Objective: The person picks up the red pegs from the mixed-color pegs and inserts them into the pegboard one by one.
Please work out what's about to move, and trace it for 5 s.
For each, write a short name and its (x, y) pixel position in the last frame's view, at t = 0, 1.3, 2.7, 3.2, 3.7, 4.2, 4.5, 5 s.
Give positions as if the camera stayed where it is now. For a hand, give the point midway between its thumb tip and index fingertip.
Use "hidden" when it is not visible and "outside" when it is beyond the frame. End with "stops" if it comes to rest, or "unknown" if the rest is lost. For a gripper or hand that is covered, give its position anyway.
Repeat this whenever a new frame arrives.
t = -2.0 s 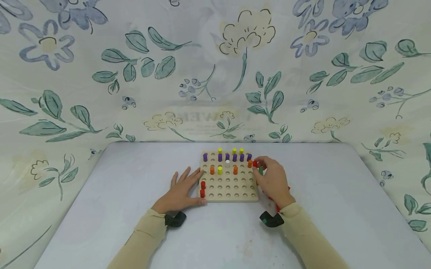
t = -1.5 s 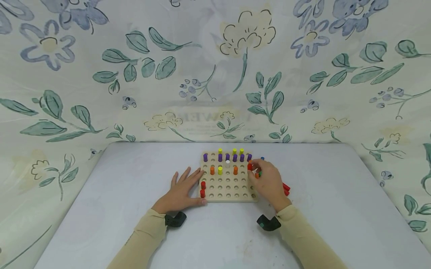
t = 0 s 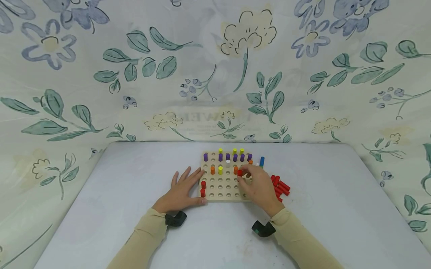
red peg: (240, 173) (231, 179) (216, 183) (213, 182) stops
right hand: (227, 174) (218, 181) (204, 183) stops

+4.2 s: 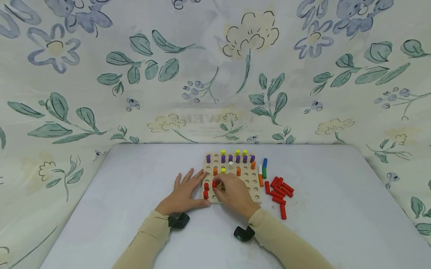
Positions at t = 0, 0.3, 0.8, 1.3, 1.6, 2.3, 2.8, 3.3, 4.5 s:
right hand: (203, 185) (203, 185) (203, 185) (203, 185) (204, 185) (213, 178) (220, 175) (230, 172) (248, 169)

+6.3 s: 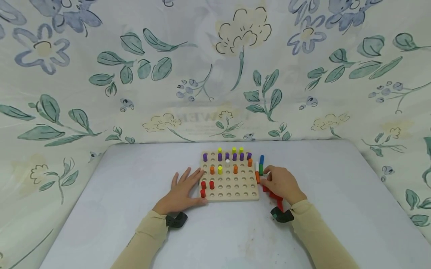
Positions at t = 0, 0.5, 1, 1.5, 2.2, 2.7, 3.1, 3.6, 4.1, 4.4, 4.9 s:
red peg: (265, 187) (263, 181) (262, 180) (262, 177) (260, 174) (257, 172) (253, 173) (249, 174) (246, 176) (243, 178) (238, 180)
right hand: (251, 178) (249, 182) (249, 182) (250, 179) (248, 174) (245, 173) (241, 174) (237, 175) (233, 178) (230, 180) (224, 182)

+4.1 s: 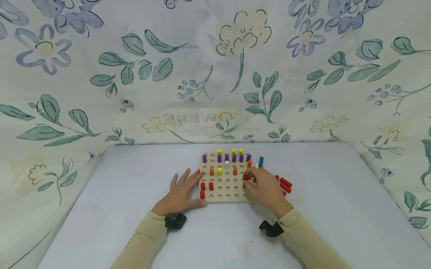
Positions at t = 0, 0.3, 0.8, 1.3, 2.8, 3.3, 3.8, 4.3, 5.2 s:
red peg: (246, 177) (243, 179) (237, 181) (232, 182) (215, 189) (214, 190) stops
right hand: (232, 179) (229, 181) (224, 183) (218, 184) (202, 190) (201, 190) stops

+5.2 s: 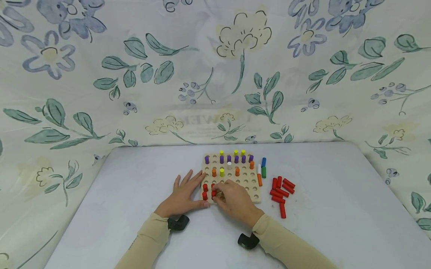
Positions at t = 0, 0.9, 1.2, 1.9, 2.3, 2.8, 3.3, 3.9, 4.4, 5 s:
right hand: (202, 194) (203, 194) (203, 193) (205, 188) (210, 184) (221, 180) (233, 176) (245, 169) (255, 165) (265, 165)

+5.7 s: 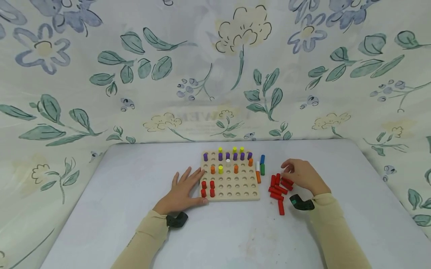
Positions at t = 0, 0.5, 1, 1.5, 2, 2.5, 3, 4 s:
red peg: (288, 181) (287, 180) (286, 178) (285, 176) (282, 171) (280, 168) (274, 167) (264, 167)
right hand: (270, 172) (272, 176) (273, 179) (273, 177) (269, 172) (266, 169) (261, 168) (252, 168)

